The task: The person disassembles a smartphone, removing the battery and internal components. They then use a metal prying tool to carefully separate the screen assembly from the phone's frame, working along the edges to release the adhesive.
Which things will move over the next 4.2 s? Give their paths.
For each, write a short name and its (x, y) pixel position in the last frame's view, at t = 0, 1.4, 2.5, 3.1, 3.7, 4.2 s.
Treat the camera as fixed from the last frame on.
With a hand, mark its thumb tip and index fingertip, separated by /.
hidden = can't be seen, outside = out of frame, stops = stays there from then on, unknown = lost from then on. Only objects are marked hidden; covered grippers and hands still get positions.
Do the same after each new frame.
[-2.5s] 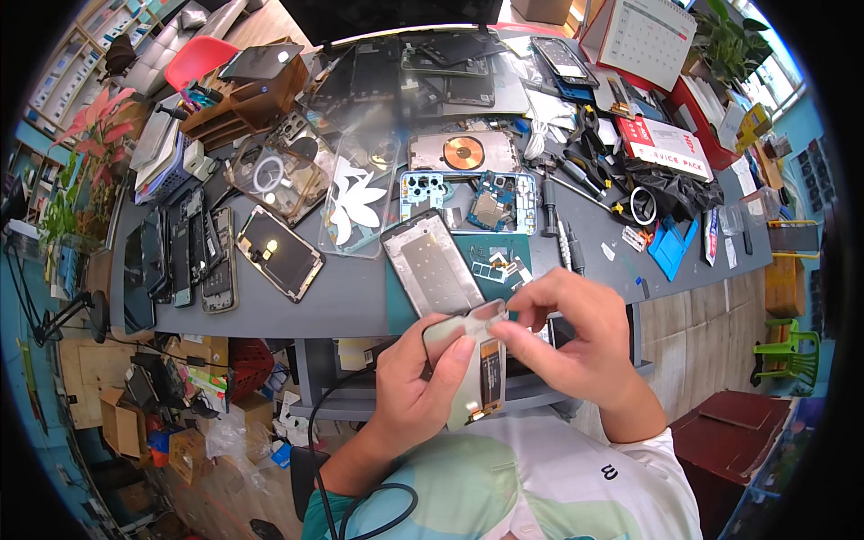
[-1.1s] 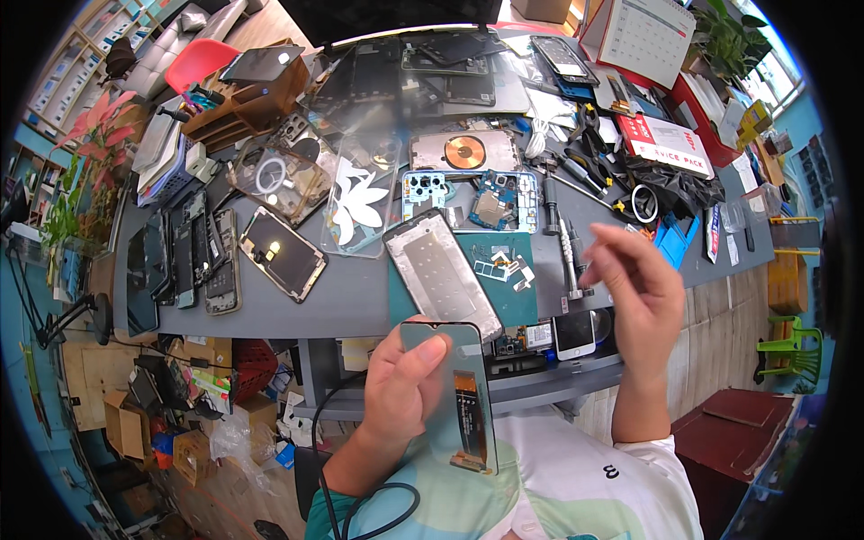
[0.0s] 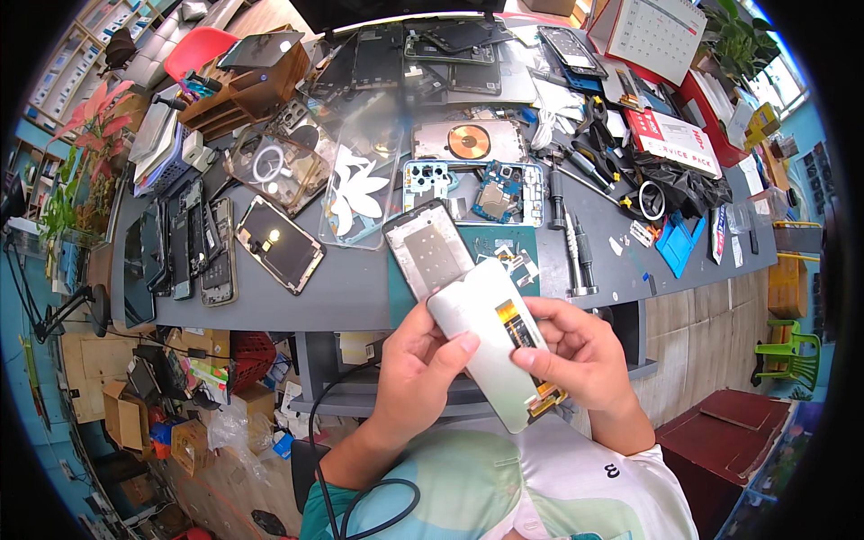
phone screen panel with orange flex cable: (497, 344) (488, 363) (486, 377) (487, 380) (473, 368) (467, 372)
left hand: (466, 335)/(465, 283) (458, 356)/(462, 323) (461, 376)/(471, 345) (467, 377)/(474, 350) (465, 366)/(469, 327) (460, 373)/(463, 327)
right hand: (516, 359)/(507, 304) (516, 385)/(507, 321) (514, 395)/(499, 333) (517, 398)/(499, 337) (519, 366)/(494, 330) (523, 384)/(497, 341)

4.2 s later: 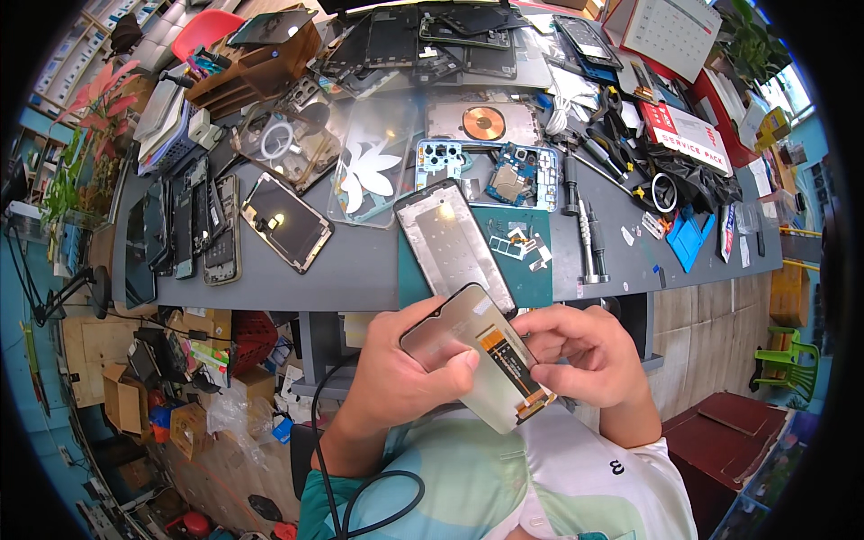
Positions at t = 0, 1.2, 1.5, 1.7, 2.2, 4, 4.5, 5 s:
left hand: (469, 358)/(473, 310) (483, 348)/(453, 290) (478, 351)/(444, 289) (476, 352)/(444, 292) (477, 350)/(441, 298) (504, 379)/(483, 347) (500, 383)/(479, 356) (500, 384)/(483, 359)
right hand: (533, 371)/(509, 326) (499, 383)/(503, 341) (495, 384)/(500, 343) (495, 385)/(499, 343) (493, 387)/(497, 346) (532, 368)/(521, 366) stops

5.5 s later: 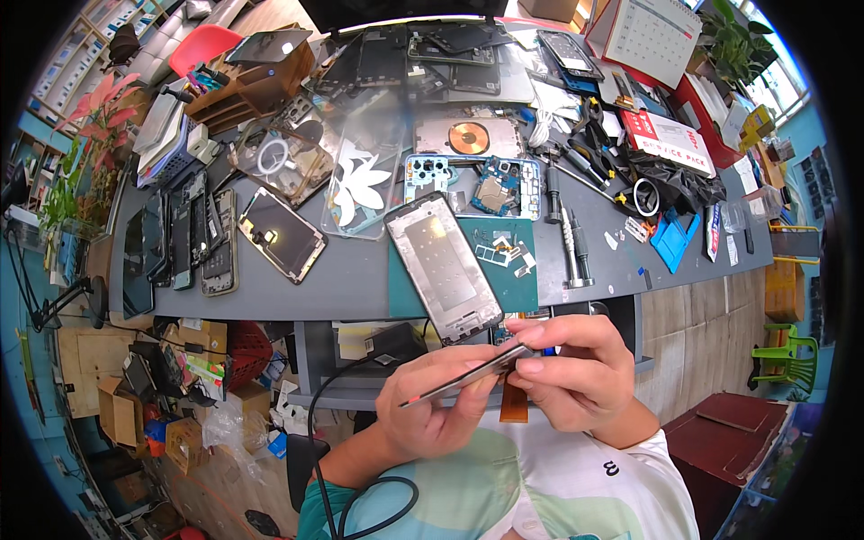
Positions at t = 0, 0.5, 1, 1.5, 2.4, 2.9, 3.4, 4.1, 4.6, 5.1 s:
phone screen panel with orange flex cable: (473, 377) (481, 379) (486, 384) (491, 385) (462, 340) (367, 307) (287, 274) (297, 235) (303, 241) (317, 216)
left hand: (491, 379)/(472, 353) (494, 372)/(478, 352) (496, 376)/(481, 356) (497, 376)/(484, 358) (481, 358)/(468, 332) (342, 300)/(331, 262) (290, 285)/(251, 264) (308, 263)/(264, 238) (340, 276)/(280, 230) (352, 264)/(311, 208)
right hand: (512, 375)/(511, 364) (506, 380)/(512, 360) (504, 364)/(518, 346) (510, 368)/(526, 350) (516, 414)/(529, 420) (642, 237)/(651, 237) (618, 252)/(619, 242) (652, 238)/(653, 225) (588, 309)/(590, 291) (484, 360)/(465, 337)

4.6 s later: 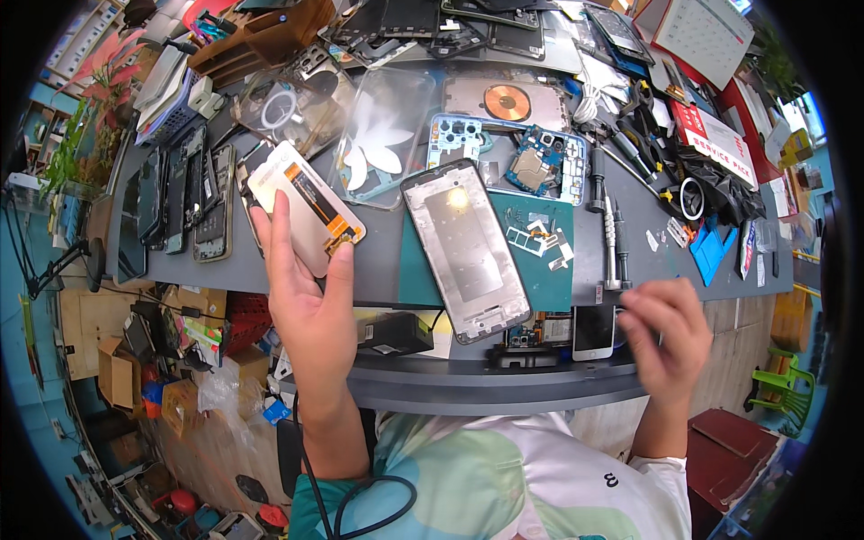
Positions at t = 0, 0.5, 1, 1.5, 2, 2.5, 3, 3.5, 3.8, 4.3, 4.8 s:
phone screen panel with orange flex cable: (305, 205) (323, 177) (317, 194) stops
left hand: (344, 248)/(279, 191) (360, 234)/(315, 167) (373, 238)/(334, 174) (373, 245)/(346, 184) (467, 355)/(478, 319) (468, 353)/(464, 345) (446, 320)/(431, 314) (457, 358)/(465, 322) (455, 351)/(467, 333) (450, 351)/(461, 338) (467, 349)/(450, 336)
right hand: (621, 316)/(629, 296) (501, 360)/(483, 333) (491, 361)/(485, 340) (487, 356)/(483, 333) (491, 348)/(488, 328) (499, 352)/(503, 334) (501, 347)/(501, 326) (496, 363)/(485, 342) (493, 355)/(487, 334) (497, 354)/(488, 335) (528, 345)/(535, 323)

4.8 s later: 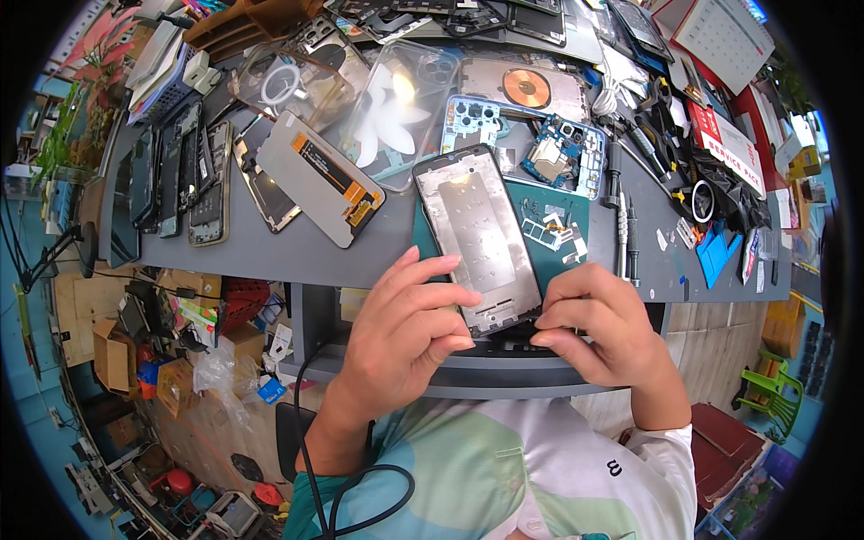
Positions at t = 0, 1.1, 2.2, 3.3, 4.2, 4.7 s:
silver phone frame with black rim: (477, 238) (473, 235) (468, 232) (463, 219) (473, 219) (478, 218)
left hand: (475, 342)/(458, 329) (480, 334)/(471, 326) (453, 343)/(473, 300) (462, 340)/(454, 292) (475, 343)/(468, 285) (482, 344)/(478, 286)
right hand: (535, 338)/(545, 319) (523, 335)/(525, 317) (497, 357)/(492, 331) (482, 348)/(472, 318) (490, 330)/(479, 316) (499, 335)/(490, 324)

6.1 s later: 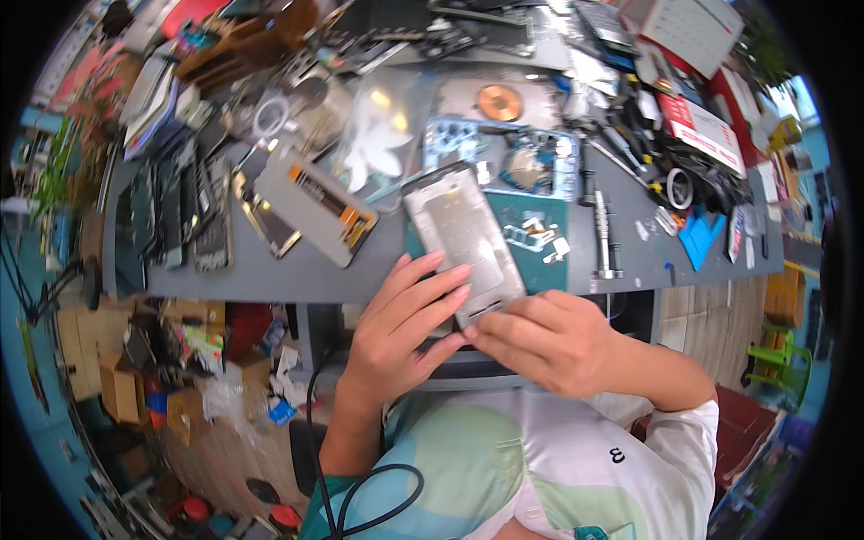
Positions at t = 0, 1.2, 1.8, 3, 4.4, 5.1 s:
silver phone frame with black rim: (462, 244) (439, 246) (439, 247) (435, 258) (459, 250) (461, 248)
thin prying pick: hidden hidden hidden hidden (637, 335) (540, 304)
left hand: (460, 337)/(459, 291) (442, 327)/(437, 295) (436, 326)/(433, 293) (443, 342)/(453, 338) (477, 341)/(481, 296) (464, 347)/(480, 300)
right hand: (507, 357)/(473, 336) (467, 353)/(471, 336) (470, 350)/(455, 330) (740, 157)/(740, 151) (726, 310)/(733, 288) (560, 292)/(556, 283)

